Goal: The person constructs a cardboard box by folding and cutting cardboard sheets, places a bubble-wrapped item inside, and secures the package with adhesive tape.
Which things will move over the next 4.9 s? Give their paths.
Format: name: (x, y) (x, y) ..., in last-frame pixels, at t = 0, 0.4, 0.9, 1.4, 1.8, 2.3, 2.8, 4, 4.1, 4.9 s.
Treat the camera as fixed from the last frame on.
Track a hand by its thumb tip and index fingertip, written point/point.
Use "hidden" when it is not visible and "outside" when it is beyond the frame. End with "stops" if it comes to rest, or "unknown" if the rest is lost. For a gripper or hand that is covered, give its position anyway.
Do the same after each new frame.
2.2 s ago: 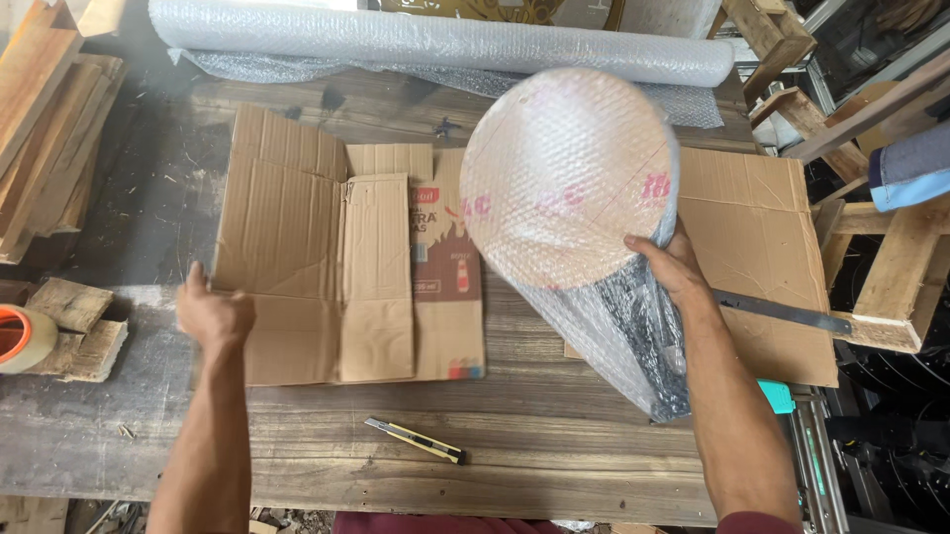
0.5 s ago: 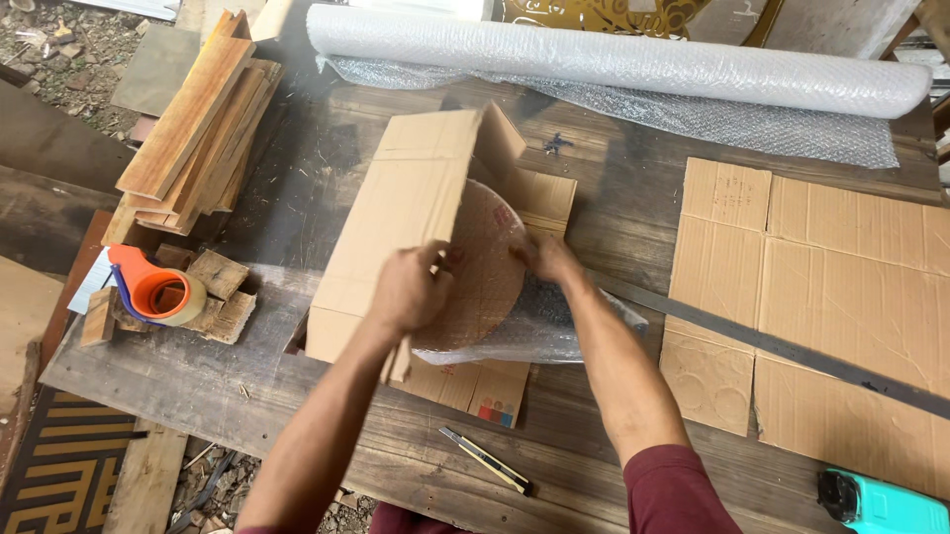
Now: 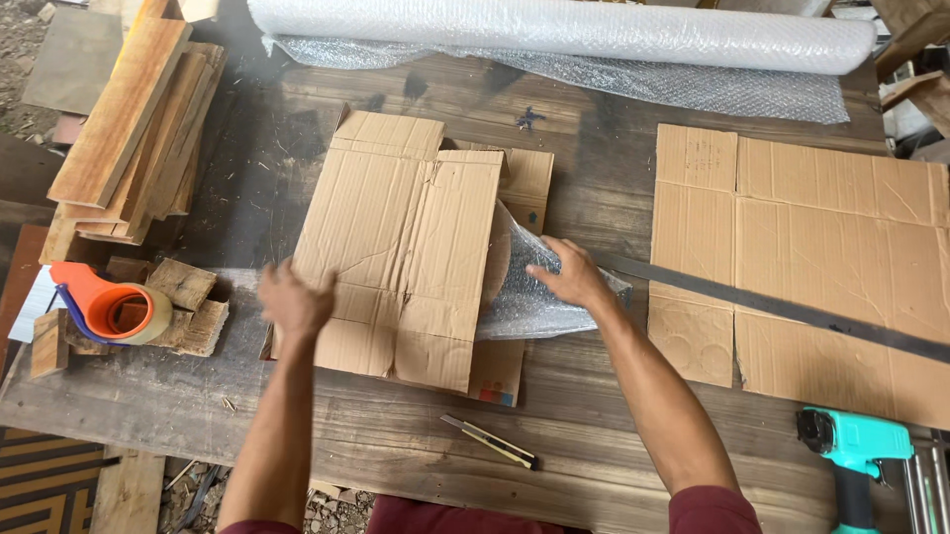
bubble-wrapped round wooden item: (517, 282) (544, 291) stops
folded cardboard sheet with red print: (411, 249) (401, 257) (395, 253) (396, 253) (392, 251) (390, 253) (388, 253) (390, 241) (390, 240) (394, 234)
left hand: (335, 270)/(292, 258) (329, 312)/(299, 296) (311, 365)/(302, 352) (307, 370)/(304, 358) (306, 358)/(303, 353) (326, 363)/(315, 354) (295, 356)/(292, 344) (311, 320)/(316, 329) (307, 314)/(318, 327) (330, 304)/(301, 308)
right hand: (532, 271)/(544, 241) (434, 369)/(456, 287) (407, 397)/(401, 330) (409, 388)/(408, 325) (411, 391)/(402, 333) (388, 390)/(397, 327) (394, 367)/(400, 308) (415, 342)/(387, 313) (414, 344)/(387, 312) (352, 344)/(355, 296)

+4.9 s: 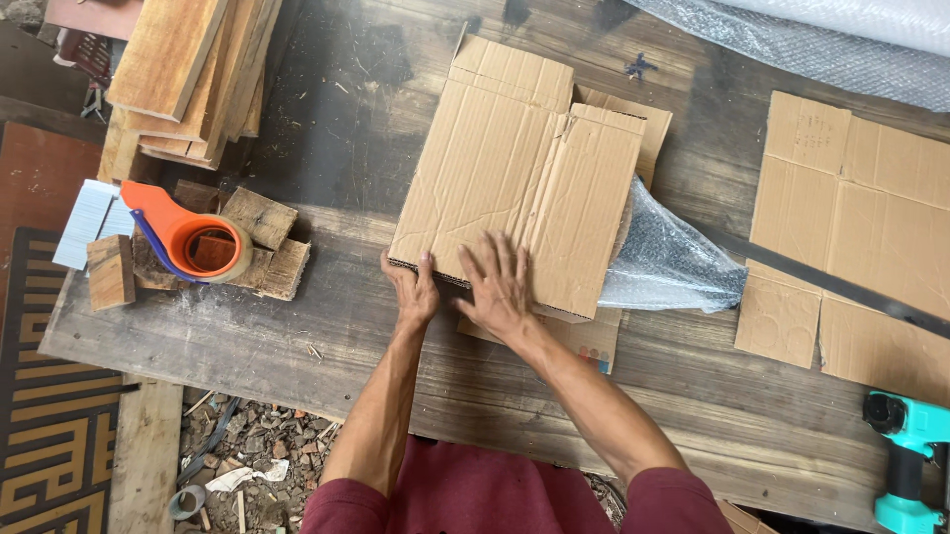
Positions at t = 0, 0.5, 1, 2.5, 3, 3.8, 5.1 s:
orange and blue tape dispenser: (193, 240) (193, 240) (193, 240) (194, 232) (299, 298) (448, 294) (450, 257)
left hand: (427, 253)/(387, 253) (434, 256)/(383, 253) (430, 254)/(386, 252) (248, 266)/(238, 262) (301, 288)/(303, 280) (425, 342)/(424, 313) (397, 371)/(397, 370)
right hand: (453, 298)/(461, 248) (451, 283)/(452, 246) (455, 286)/(453, 249) (437, 298)/(430, 242) (343, 358)/(348, 288) (468, 245)/(466, 252) (455, 203)/(457, 210)

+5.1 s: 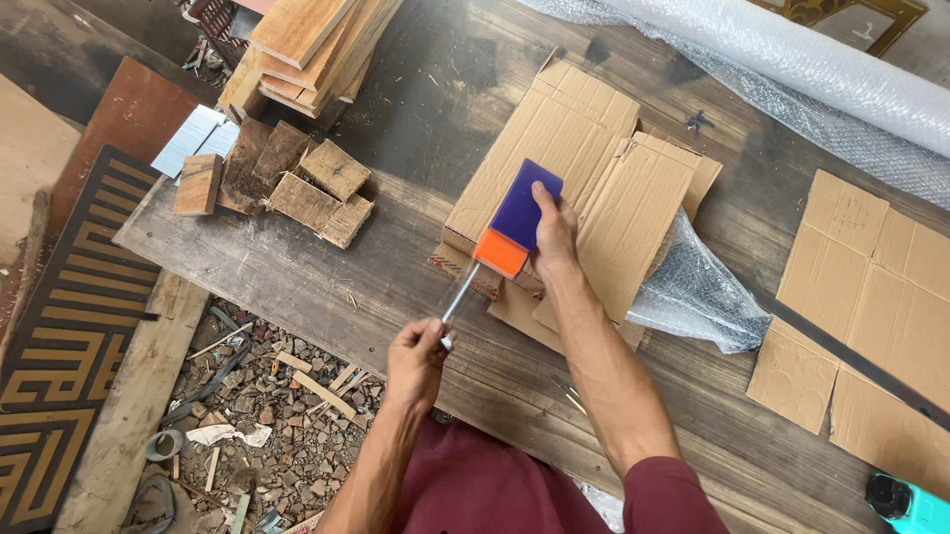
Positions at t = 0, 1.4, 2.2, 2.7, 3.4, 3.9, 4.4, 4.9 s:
folded cardboard sheet with red print: (580, 205) (577, 199) (577, 185) (583, 171) (577, 167) (578, 158) (583, 156) (577, 184)
orange and blue tape dispenser: (520, 217) (511, 166) (512, 145) (524, 143) (541, 114) (529, 109) (536, 112) (515, 154)
left hand: (436, 322)/(435, 322) (457, 252)/(453, 249) (468, 245)/(444, 242) (504, 221)/(443, 193) (498, 237)/(449, 212) (501, 229)/(503, 194) (537, 236)/(506, 180) (530, 267)/(492, 235)
right hand: (529, 178)/(527, 187) (513, 156)/(519, 161) (514, 127)/(524, 137) (537, 122)/(537, 134) (558, 81)/(555, 101) (521, 89)/(537, 101) (526, 94)/(546, 108) (506, 138)/(522, 145)

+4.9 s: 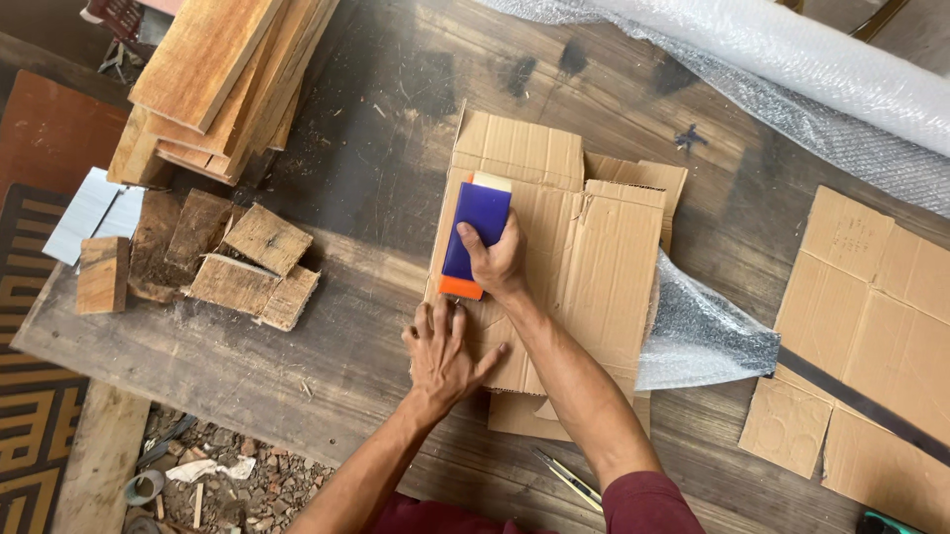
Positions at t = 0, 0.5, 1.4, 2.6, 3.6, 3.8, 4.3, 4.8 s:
bubble-wrapped round wooden item: (693, 329) (693, 329) (693, 329) (693, 329) (693, 329) (693, 329) (689, 322) (682, 211)
orange and blue tape dispenser: (477, 234) (484, 186) (497, 123) (505, 80) (574, 212) (562, 243) (573, 260) (573, 260)
left hand: (503, 352)/(459, 308) (512, 348)/(463, 295) (498, 289)/(471, 249) (475, 177)/(476, 178) (493, 172)/(481, 147) (516, 188)/(490, 143) (513, 188)/(476, 153) (453, 237)/(410, 224)
right hand: (463, 219)/(484, 220) (472, 163)/(492, 169) (486, 101)/(505, 113) (473, 109)/(510, 92) (539, 236)/(563, 212) (522, 278)/(537, 252) (472, 390)/(516, 319) (552, 403)/(556, 325)

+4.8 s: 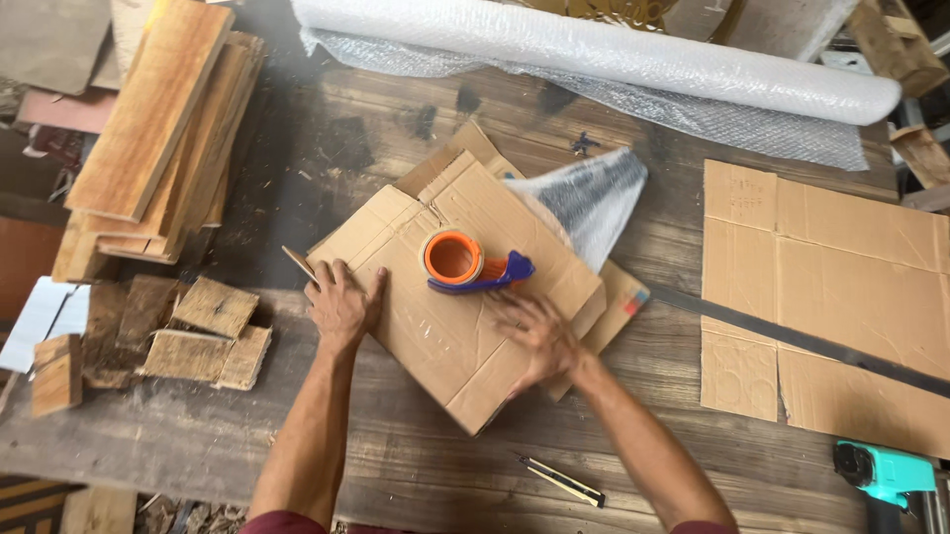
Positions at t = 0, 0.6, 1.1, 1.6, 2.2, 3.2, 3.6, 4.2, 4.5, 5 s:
bubble-wrapped round wooden item: (582, 205) (490, 130) stops
folded cardboard sheet with red print: (460, 282) (487, 264) (487, 274) (476, 271) stops
left hand: (382, 270)/(342, 267) (466, 372)/(406, 358) (376, 397)/(356, 357) (344, 357)/(347, 344) (363, 342)/(370, 324) (364, 357)/(375, 352) (410, 376)/(380, 341) (383, 389)/(365, 349) (370, 354)/(361, 336) (371, 338)/(349, 313)
right hand: (502, 400)/(492, 328) (565, 305)/(566, 272) (420, 407)/(402, 368) (390, 380)/(397, 332) (386, 383)/(404, 323) (394, 398)/(393, 335) (383, 378)/(398, 322) (390, 374)/(404, 311) (393, 375)/(403, 315) (390, 382)/(405, 315)

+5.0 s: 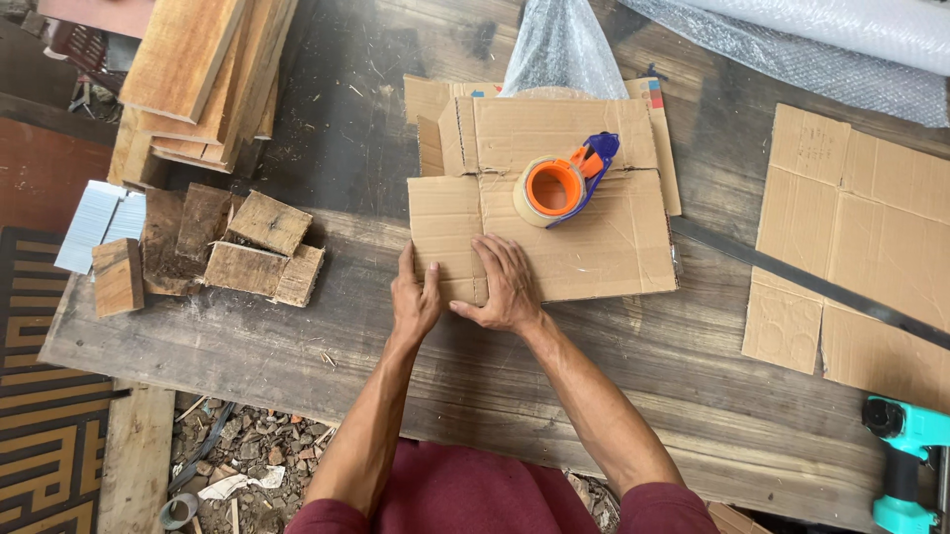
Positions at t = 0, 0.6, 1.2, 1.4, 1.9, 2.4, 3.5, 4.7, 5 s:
left hand: (434, 264)/(410, 238) (428, 253)/(422, 233) (433, 221)/(408, 204) (450, 225)/(440, 212) (455, 242)/(407, 229) (448, 242)/(415, 230) (479, 225)/(445, 213) (475, 231)/(469, 228) (477, 236)/(470, 234)
right hand: (453, 307)/(471, 242) (449, 309)/(468, 242) (451, 310)/(463, 246) (449, 309)/(462, 243) (460, 305)/(453, 259) (463, 307)/(462, 281) (458, 313)/(471, 260) (420, 211)/(448, 152) (418, 216)/(447, 147)

